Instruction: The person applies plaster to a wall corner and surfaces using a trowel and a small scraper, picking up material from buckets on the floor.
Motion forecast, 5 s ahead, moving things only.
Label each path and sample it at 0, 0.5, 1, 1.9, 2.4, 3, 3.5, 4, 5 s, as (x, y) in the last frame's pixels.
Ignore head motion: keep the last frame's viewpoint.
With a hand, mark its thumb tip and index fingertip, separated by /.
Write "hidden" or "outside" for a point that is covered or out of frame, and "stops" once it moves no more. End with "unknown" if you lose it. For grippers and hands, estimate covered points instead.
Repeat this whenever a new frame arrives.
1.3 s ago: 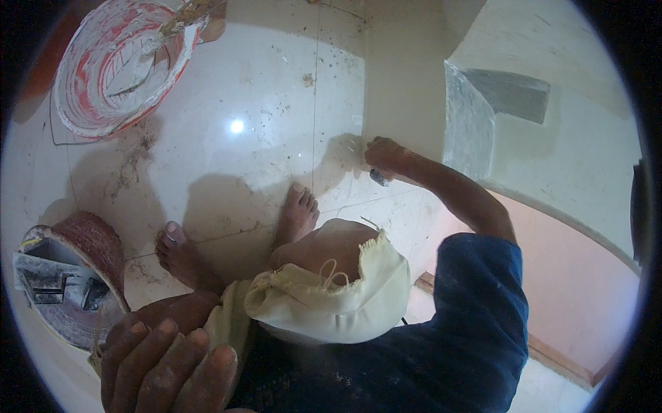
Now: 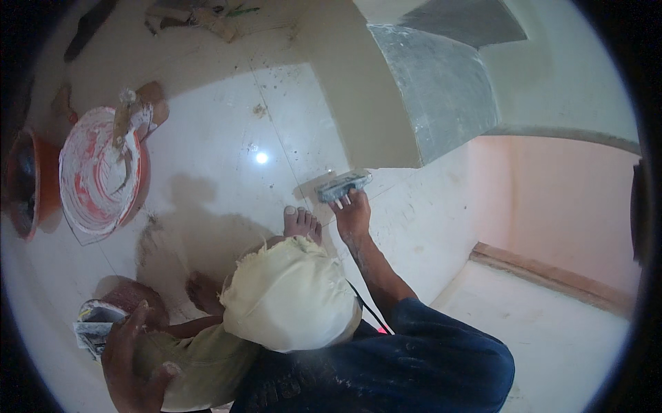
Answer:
plaster-covered hand trowel with dark handle: (342, 187) (360, 181) (379, 178) (359, 57) (333, 1) outside outside outside outside
left hand: (177, 369)/(142, 314) (160, 322)/(149, 242) (176, 280)/(168, 212) (156, 300)/(138, 222) (159, 288)/(137, 228) (154, 281)/(136, 212) (152, 288)/(130, 217) (152, 283)/(134, 212) (143, 273)/(127, 202)
right hand: (356, 189)/(350, 183) (371, 186)/(366, 177) (393, 185)/(382, 173) (378, 76)/(367, 50) (314, 14)/(352, 8) (285, 9)/outside (289, 12)/outside (334, 6)/(370, 3) outside

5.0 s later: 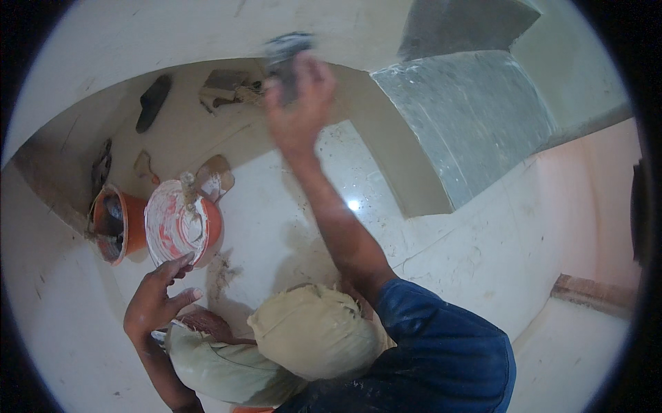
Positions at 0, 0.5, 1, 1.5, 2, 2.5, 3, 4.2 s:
plaster-covered hand trowel with dark handle: (287, 60) (311, 59) (219, 84) (344, 73) (337, 81) (299, 59) (364, 51) (346, 68)
left hand: (198, 299)/(190, 253) (195, 300)/(186, 254) (198, 299)/(189, 252) (193, 305)/(183, 258) (188, 305)/(177, 261) (198, 298)/(188, 252) (195, 290)/(187, 249) (197, 287)/(191, 245)
right hand: (285, 85)/(318, 55) (298, 76)/(325, 56) (236, 108)/(253, 70) (328, 78)/(357, 68) (326, 86)/(352, 72) (293, 82)/(330, 58) (355, 58)/(378, 50) (345, 71)/(366, 56)

